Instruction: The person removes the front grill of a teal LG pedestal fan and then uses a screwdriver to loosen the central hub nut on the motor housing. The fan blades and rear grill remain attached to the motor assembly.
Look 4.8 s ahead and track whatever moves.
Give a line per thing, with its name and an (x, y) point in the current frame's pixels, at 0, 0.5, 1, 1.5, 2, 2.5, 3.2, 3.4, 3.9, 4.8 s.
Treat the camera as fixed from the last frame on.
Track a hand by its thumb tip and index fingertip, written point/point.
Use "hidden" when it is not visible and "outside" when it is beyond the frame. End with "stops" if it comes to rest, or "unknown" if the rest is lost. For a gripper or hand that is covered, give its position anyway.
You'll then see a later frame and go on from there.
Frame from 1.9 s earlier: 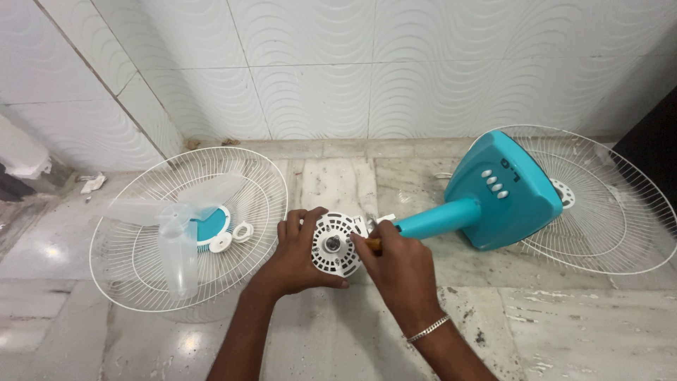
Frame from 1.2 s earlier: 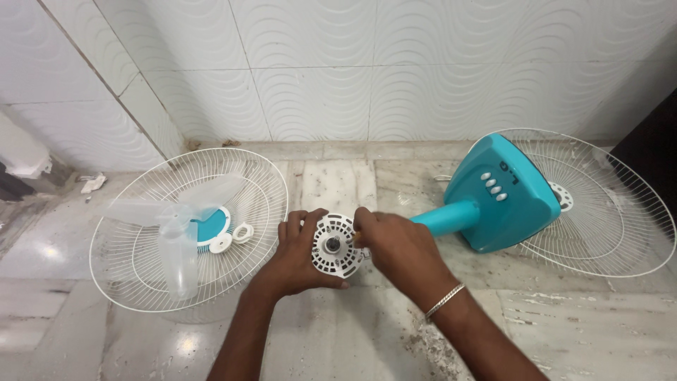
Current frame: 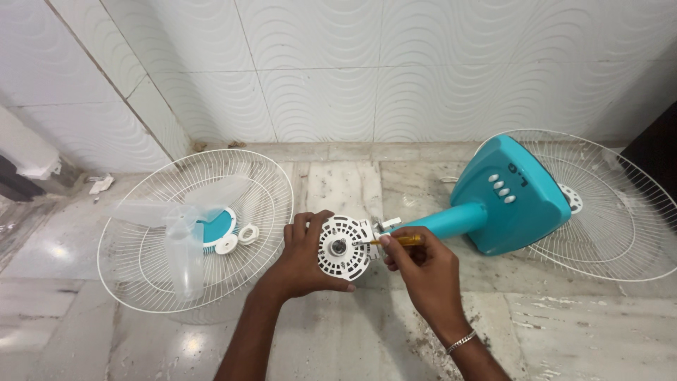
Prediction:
yellow-handled screwdriver: (396, 241) (389, 241) (378, 232) (384, 237) (390, 242) (389, 245) (375, 257) (370, 261) (388, 253) (389, 246)
right hand: (386, 241)/(389, 238) (380, 244)/(384, 237) (365, 241)/(375, 234) (385, 243)/(361, 236) (382, 244)/(387, 239) (382, 246)/(383, 242) (379, 248)/(360, 241) (383, 258)/(358, 249) (379, 262)/(388, 248) (378, 246)/(384, 237)

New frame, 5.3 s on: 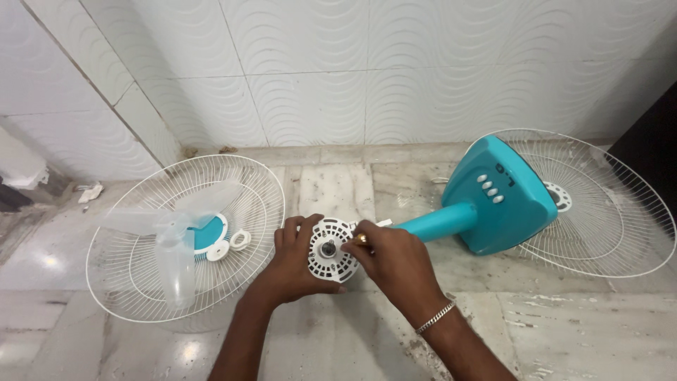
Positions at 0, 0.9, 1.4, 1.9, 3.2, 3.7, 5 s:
yellow-handled screwdriver: (360, 240) (385, 260) (394, 257) (400, 259) (375, 248) hidden (366, 247)
right hand: (346, 248)/(360, 245) (374, 264)/(381, 253) (387, 261)/(395, 249) (392, 263)/(399, 252) (380, 251)/(380, 240) (347, 254)/(341, 240) (369, 251)/(374, 240)

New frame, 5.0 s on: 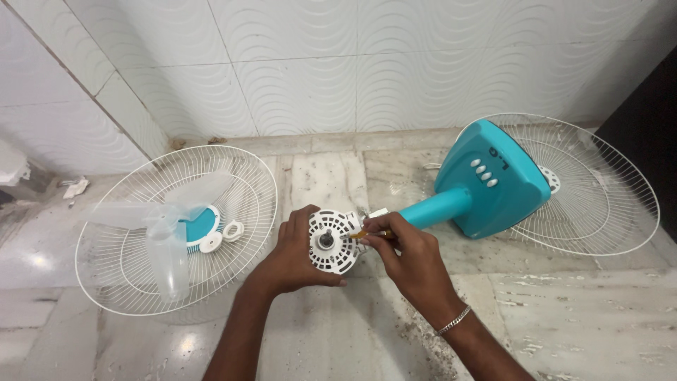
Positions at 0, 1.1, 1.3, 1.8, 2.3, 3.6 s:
yellow-handled screwdriver: (363, 234) hidden hidden (360, 240) (436, 262) (407, 227)
right hand: (366, 238)/(370, 227) (355, 225)/(359, 219) (350, 230)/(339, 214) (359, 253)/(362, 233) (437, 272)/(445, 258) (410, 237)/(413, 216)

